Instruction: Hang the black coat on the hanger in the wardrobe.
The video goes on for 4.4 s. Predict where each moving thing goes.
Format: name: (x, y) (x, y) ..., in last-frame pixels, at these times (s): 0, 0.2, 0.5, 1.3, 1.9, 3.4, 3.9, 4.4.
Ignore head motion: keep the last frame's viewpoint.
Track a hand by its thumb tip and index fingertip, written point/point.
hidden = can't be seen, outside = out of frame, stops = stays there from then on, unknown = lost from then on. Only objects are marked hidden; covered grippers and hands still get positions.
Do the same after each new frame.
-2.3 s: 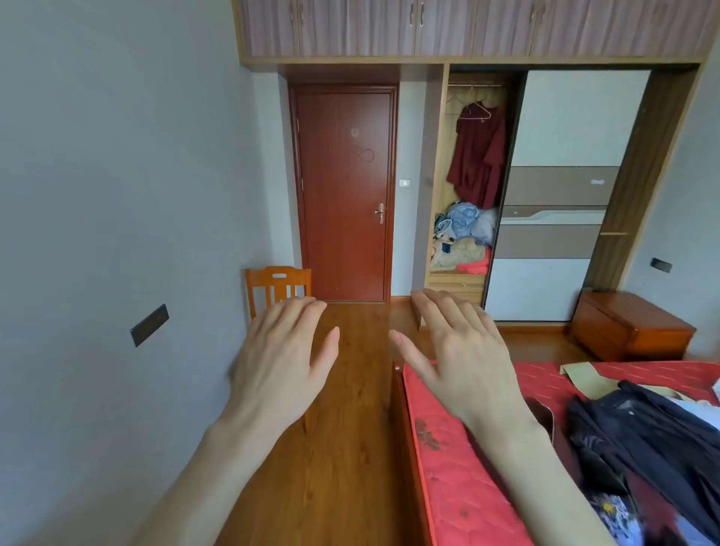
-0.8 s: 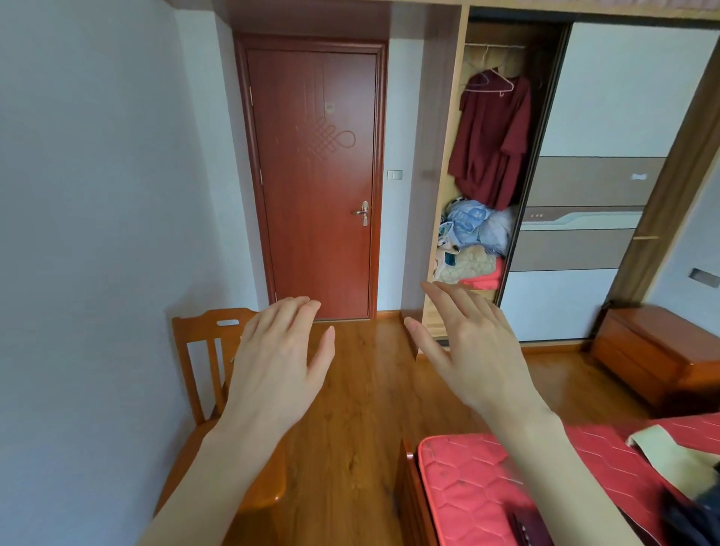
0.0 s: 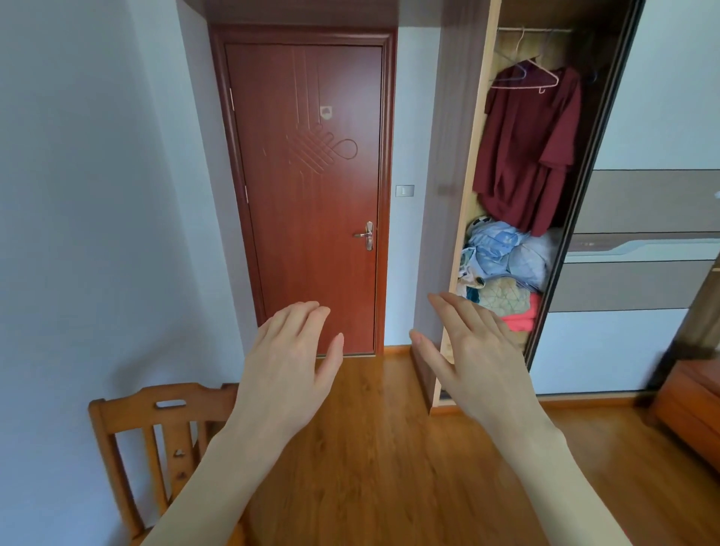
left hand: (336, 336)/(325, 316) (344, 308)/(335, 292) (355, 264)/(349, 255) (415, 227)/(417, 225) (520, 230)/(522, 227) outside outside outside
right hand: (420, 330)/(437, 299) (413, 301)/(428, 276) (405, 268)/(419, 252) (456, 233)/(476, 226) (562, 240)/(586, 236) outside outside outside

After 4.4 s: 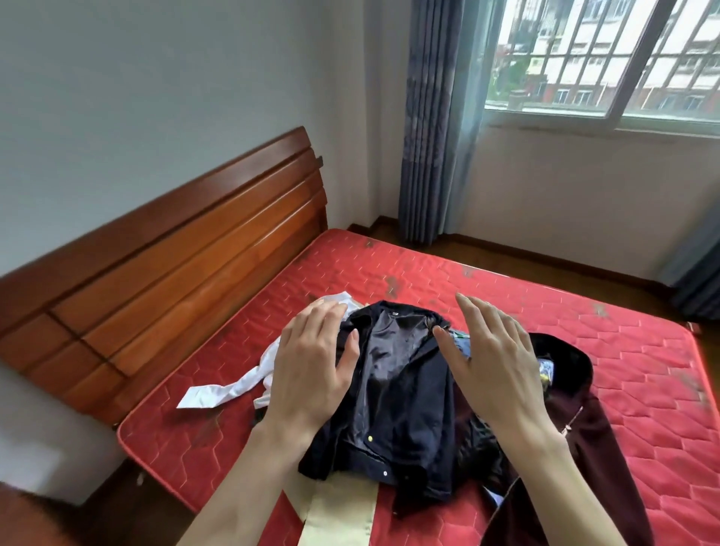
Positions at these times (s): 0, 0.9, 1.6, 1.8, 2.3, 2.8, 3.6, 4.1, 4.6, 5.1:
black coat: (390, 405) (390, 405) (390, 405) (390, 405) (387, 349) (385, 366) (384, 370) (384, 368) (387, 336) (367, 318)
left hand: (351, 331)/(340, 307) (355, 272)/(356, 265) (368, 320)/(367, 316) (374, 323)/(369, 317) (369, 338)/(371, 332) (356, 351)/(358, 342) (363, 347)/(358, 336) (357, 341)/(359, 338) (355, 322)/(355, 317) (336, 296)/(339, 296)
right hand: (440, 331)/(464, 298) (397, 280)/(414, 270) (425, 329)/(435, 326) (427, 332)/(444, 333) (422, 350)/(424, 347) (431, 387)/(433, 389) (436, 373)/(447, 362) (433, 357)/(435, 358) (451, 329)/(458, 330) (476, 311)/(475, 309)

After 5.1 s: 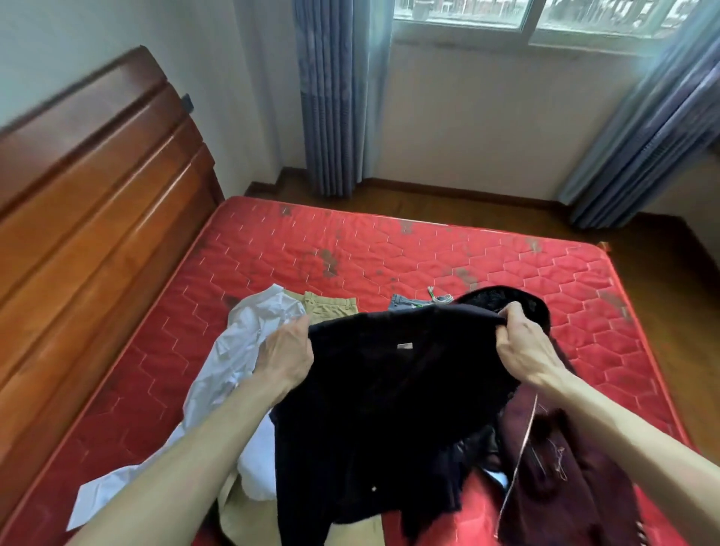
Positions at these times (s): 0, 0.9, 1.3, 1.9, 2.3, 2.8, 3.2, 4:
black coat: (388, 417) (465, 491) (563, 525) outside outside hidden hidden hidden
left hand: (294, 341)/(300, 344) (366, 298)/(363, 315) (452, 303)/(448, 326) (647, 387)/(658, 401) outside outside unknown
right hand: (507, 328)/(502, 324) (564, 416)/(575, 405) (700, 400)/(675, 383) outside outside unknown

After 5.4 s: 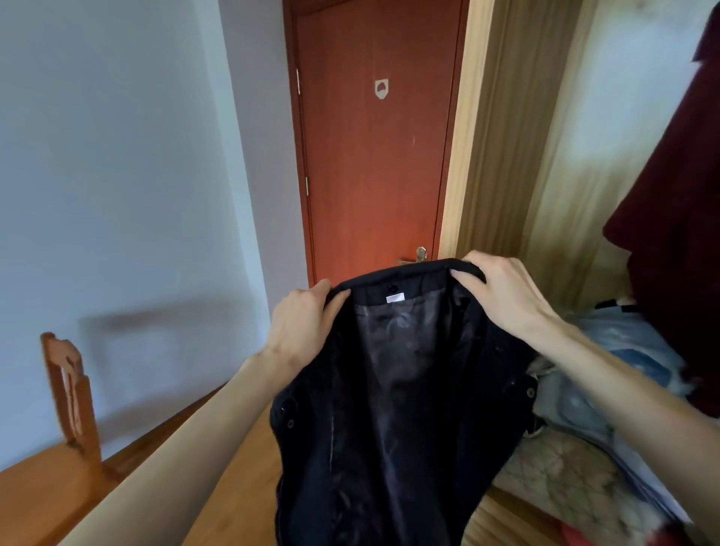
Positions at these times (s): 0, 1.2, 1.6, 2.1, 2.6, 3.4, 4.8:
black coat: (399, 405) (535, 285) (598, 217) (598, 183) (557, 144) (544, 134) (502, 247)
blue wire hanger: hidden outside outside outside outside outside (690, 208)
left hand: (345, 291)/(322, 309) (493, 141)/(490, 175) (568, 70)/(544, 110) (619, 35)/(581, 79) (600, 28)/(572, 67) (594, 27)/(567, 64) (538, 107)/(501, 137)
right hand: (454, 270)/(461, 279) (617, 168)/(630, 198) (668, 127)/(661, 156) (668, 120)/(663, 137) outside outside (688, 140)/(674, 168)

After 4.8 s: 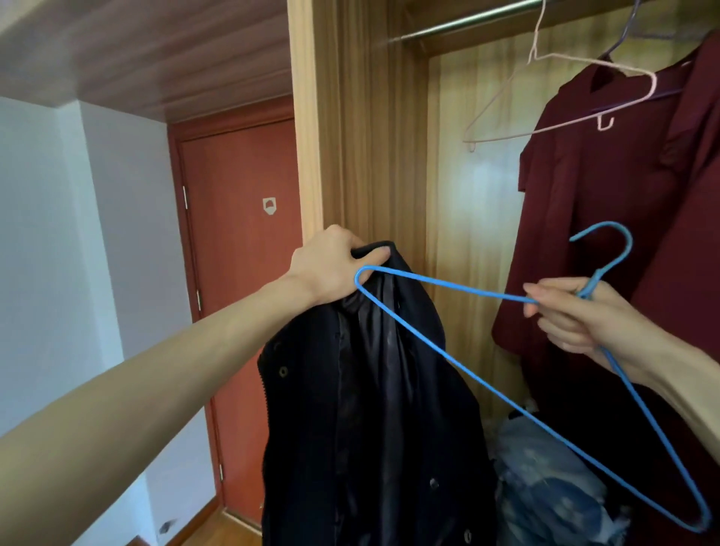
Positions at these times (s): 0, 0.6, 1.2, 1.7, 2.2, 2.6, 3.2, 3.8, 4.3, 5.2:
black coat: (371, 417) (312, 485) outside outside outside outside outside outside outside outside
blue wire hanger: (557, 360) (527, 389) (485, 467) (435, 422) (414, 385) (357, 392) (313, 392) (361, 377) (378, 382) (399, 371)
left hand: (385, 247)/(351, 279) (359, 279)/(313, 305) (418, 374)/(395, 386) (369, 371)/(344, 377) (354, 341)/(328, 352) (303, 347)/(268, 345) (264, 363)/(222, 380) (314, 346)/(278, 368) (332, 355)/(296, 380) (353, 337)/(340, 335)
right hand: (532, 287)/(528, 314) (466, 309)/(479, 341) (439, 341)/(418, 396) (435, 351)/(401, 397) (349, 444)/(333, 424) (410, 461)/(414, 465) (442, 389)/(442, 372) (438, 384)/(424, 364) (426, 379)/(443, 372) (474, 360)/(452, 374)

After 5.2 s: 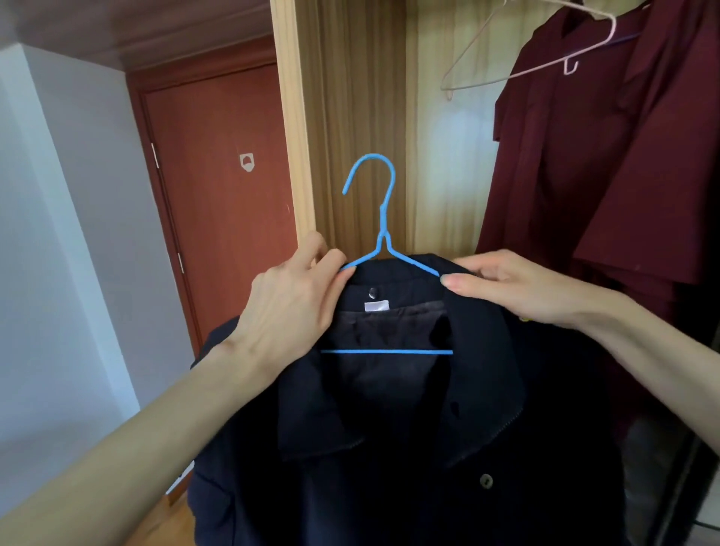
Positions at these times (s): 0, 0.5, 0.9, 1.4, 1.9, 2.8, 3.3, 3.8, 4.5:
black coat: (399, 422) (399, 419) (428, 410) (488, 368) (494, 270) (489, 142) (464, 131) (451, 144) (423, 172)
blue wire hanger: (385, 295) (411, 293) (428, 285) (491, 248) (498, 142) (457, 11) (441, 15) (433, 23) outside
left hand: (346, 265)/(333, 267) (372, 262)/(360, 275) (398, 254)/(383, 268) (469, 213)/(444, 235) (488, 109)/(467, 134) (468, 35)/(452, 19) (440, 31)/(431, 34) (450, 26)/(450, 26) (411, 55)/(424, 48)
right hand: (447, 279)/(429, 295) (458, 264)/(492, 292) (509, 252)/(500, 280) (545, 237)/(537, 229) (550, 122)/(560, 106) outside outside (444, 24)/(445, 38) (454, 83)/(453, 62)

